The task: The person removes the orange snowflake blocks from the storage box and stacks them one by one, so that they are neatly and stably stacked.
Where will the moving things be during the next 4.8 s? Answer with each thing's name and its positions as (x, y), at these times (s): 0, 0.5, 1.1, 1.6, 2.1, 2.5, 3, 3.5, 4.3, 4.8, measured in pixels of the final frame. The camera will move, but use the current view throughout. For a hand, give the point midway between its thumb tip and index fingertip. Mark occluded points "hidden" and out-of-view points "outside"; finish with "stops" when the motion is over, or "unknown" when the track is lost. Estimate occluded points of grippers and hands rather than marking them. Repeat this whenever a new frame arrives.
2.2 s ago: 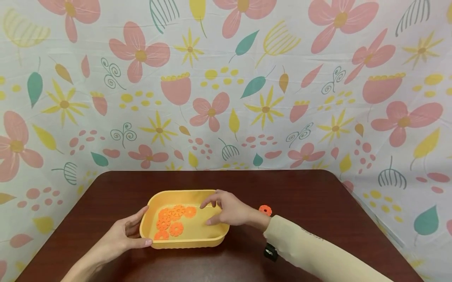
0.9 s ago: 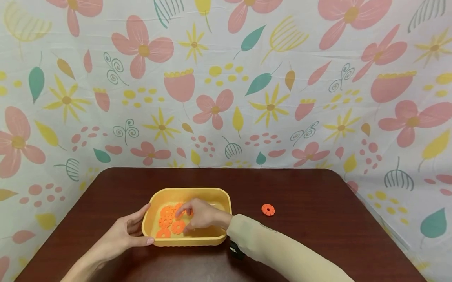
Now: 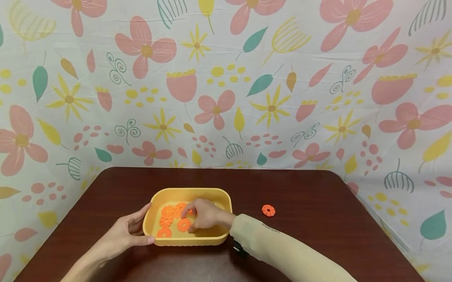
orange snowflake block: (184, 225) (185, 225) (186, 225) (187, 225) (187, 217) (197, 209) (212, 206) (234, 203) (265, 206) (270, 209)
right hand: (192, 226) (195, 226) (194, 227) (195, 227) (196, 219) (204, 212) (221, 207) (242, 205) (273, 206) (279, 209)

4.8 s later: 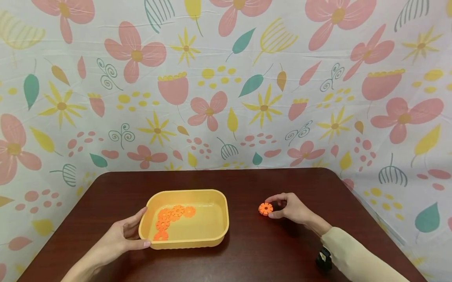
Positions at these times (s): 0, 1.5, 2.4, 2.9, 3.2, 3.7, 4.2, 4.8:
right hand: (274, 208) (274, 210) (274, 210) (274, 209) (267, 206) (232, 204) (201, 213) (195, 216)

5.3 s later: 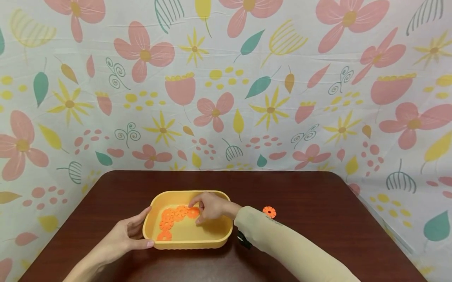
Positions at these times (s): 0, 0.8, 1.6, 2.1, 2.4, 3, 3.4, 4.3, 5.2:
orange snowflake block: (194, 212) (193, 219) (192, 223) (192, 223) (191, 224) (197, 217) (214, 206) (258, 205) (270, 210)
right hand: (200, 216) (201, 219) (201, 223) (200, 224) (200, 225) (205, 219) (221, 207) (266, 206) (279, 209)

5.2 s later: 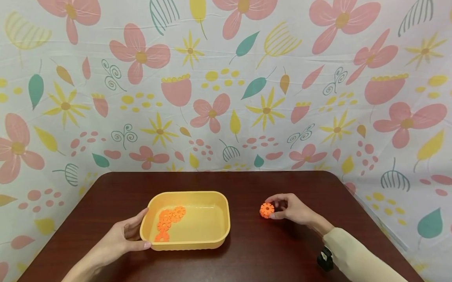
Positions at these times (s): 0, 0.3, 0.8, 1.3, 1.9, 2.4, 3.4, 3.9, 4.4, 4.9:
right hand: (275, 209) (276, 210) (276, 211) (275, 211) (275, 211) (272, 208) (211, 213) (191, 225) (179, 230) (173, 235)

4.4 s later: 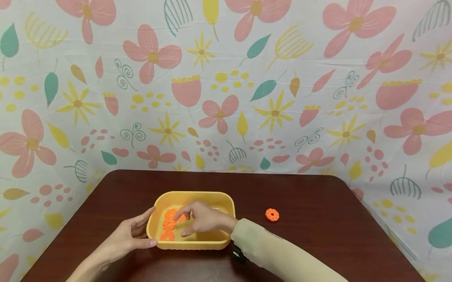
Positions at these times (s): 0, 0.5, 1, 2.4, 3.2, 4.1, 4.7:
orange snowflake block: (167, 237) (167, 237) (167, 237) (171, 236) (188, 228) (192, 226) (192, 223)
right hand: (185, 230) (179, 234) (182, 234) (179, 237) (196, 231) (199, 228) (200, 225)

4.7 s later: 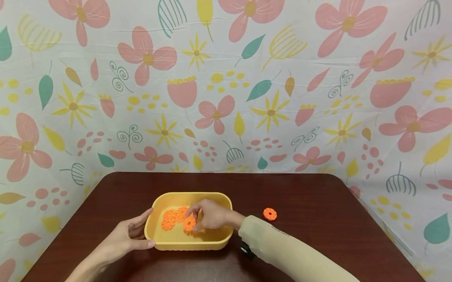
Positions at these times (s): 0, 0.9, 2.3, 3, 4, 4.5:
orange snowflake block: (189, 224) (195, 217) (237, 206) (266, 210) (271, 213) (270, 213)
right hand: (198, 226) (202, 218) (244, 208) (273, 211) (279, 213) (279, 213)

